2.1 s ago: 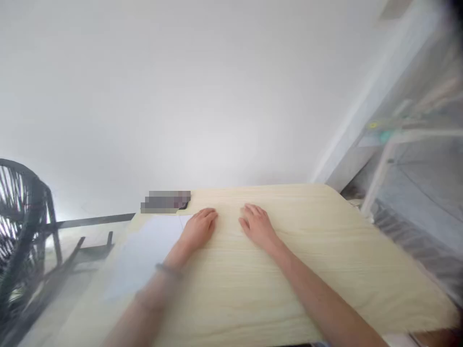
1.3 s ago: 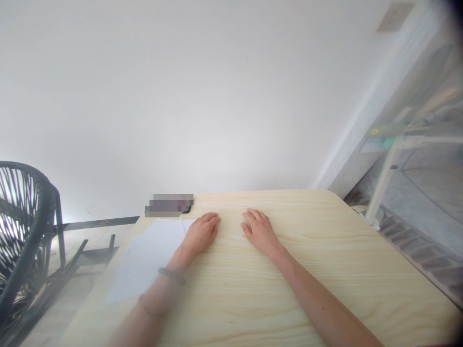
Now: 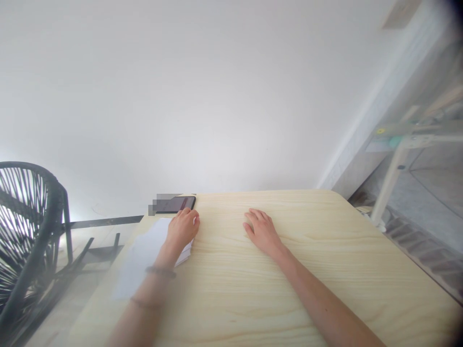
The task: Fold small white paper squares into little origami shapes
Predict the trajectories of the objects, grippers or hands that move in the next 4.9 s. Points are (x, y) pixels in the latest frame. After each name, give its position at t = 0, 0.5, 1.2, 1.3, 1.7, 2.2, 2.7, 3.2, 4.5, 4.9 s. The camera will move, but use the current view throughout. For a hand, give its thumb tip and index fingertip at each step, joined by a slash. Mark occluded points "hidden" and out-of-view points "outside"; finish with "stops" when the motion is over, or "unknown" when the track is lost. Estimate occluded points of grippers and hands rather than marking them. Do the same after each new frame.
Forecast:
small white paper sheet: hidden hidden hidden hidden (170, 244) (170, 244) (176, 241) (202, 238) (233, 222) (235, 222)
left hand: (198, 218)/(198, 219) (203, 219)/(204, 220) (215, 225)/(219, 222) (212, 224)/(217, 221) (182, 223)/(179, 218) (185, 227)/(182, 221) (184, 215)/(183, 220) (199, 206)/(199, 206) (224, 218)/(226, 216) (224, 218)/(225, 217)

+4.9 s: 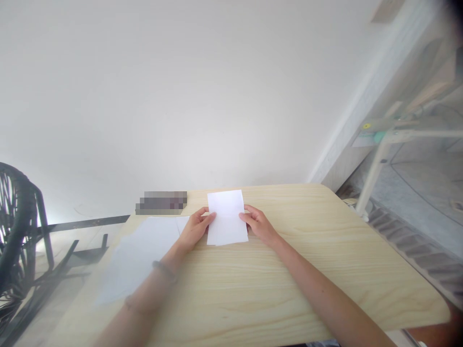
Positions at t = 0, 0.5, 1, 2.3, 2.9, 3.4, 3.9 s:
small white paper sheet: (227, 218) (228, 227) (228, 226) (226, 230) stops
left hand: (216, 214)/(218, 214) (207, 207)/(217, 213) (216, 218)/(219, 213) (220, 219)/(220, 216) stops

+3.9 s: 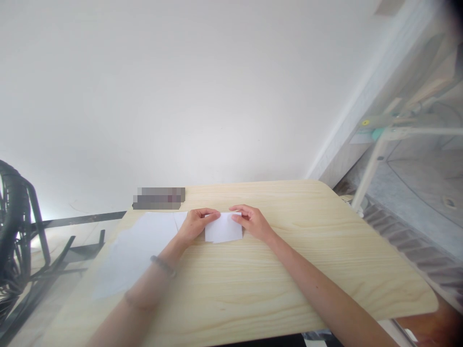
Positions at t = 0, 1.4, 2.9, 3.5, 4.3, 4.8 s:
right hand: (235, 218)/(230, 211) (231, 218)/(230, 221) (233, 215)/(231, 218) stops

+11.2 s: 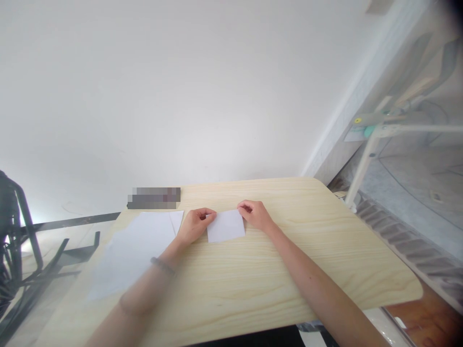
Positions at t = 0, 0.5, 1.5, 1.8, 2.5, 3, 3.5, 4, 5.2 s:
right hand: (242, 210)/(238, 212) (240, 207)/(238, 213) (233, 216)/(229, 218) (242, 208)/(237, 211) (242, 208)/(239, 213) (241, 207)/(239, 211) (235, 215)/(231, 219) (234, 214)/(231, 218) (239, 209)/(237, 212)

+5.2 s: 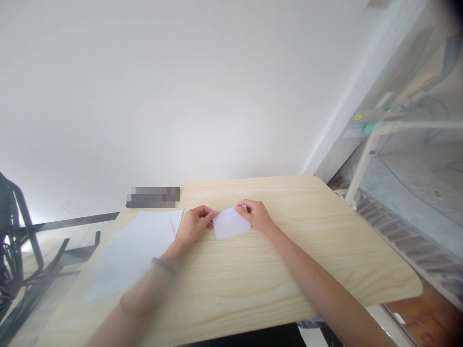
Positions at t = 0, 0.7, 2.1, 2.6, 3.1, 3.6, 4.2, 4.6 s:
left hand: (217, 213)/(214, 218) (219, 216)/(220, 217) (212, 215)/(213, 218) (213, 214)/(214, 214) (217, 218)/(220, 210) stops
right hand: (238, 208)/(236, 211) (234, 213)/(231, 215) (238, 209)/(236, 212) (234, 211)/(231, 214) (235, 210)/(232, 212) (234, 212)/(234, 208) (237, 214)/(228, 207) (235, 215)/(226, 211)

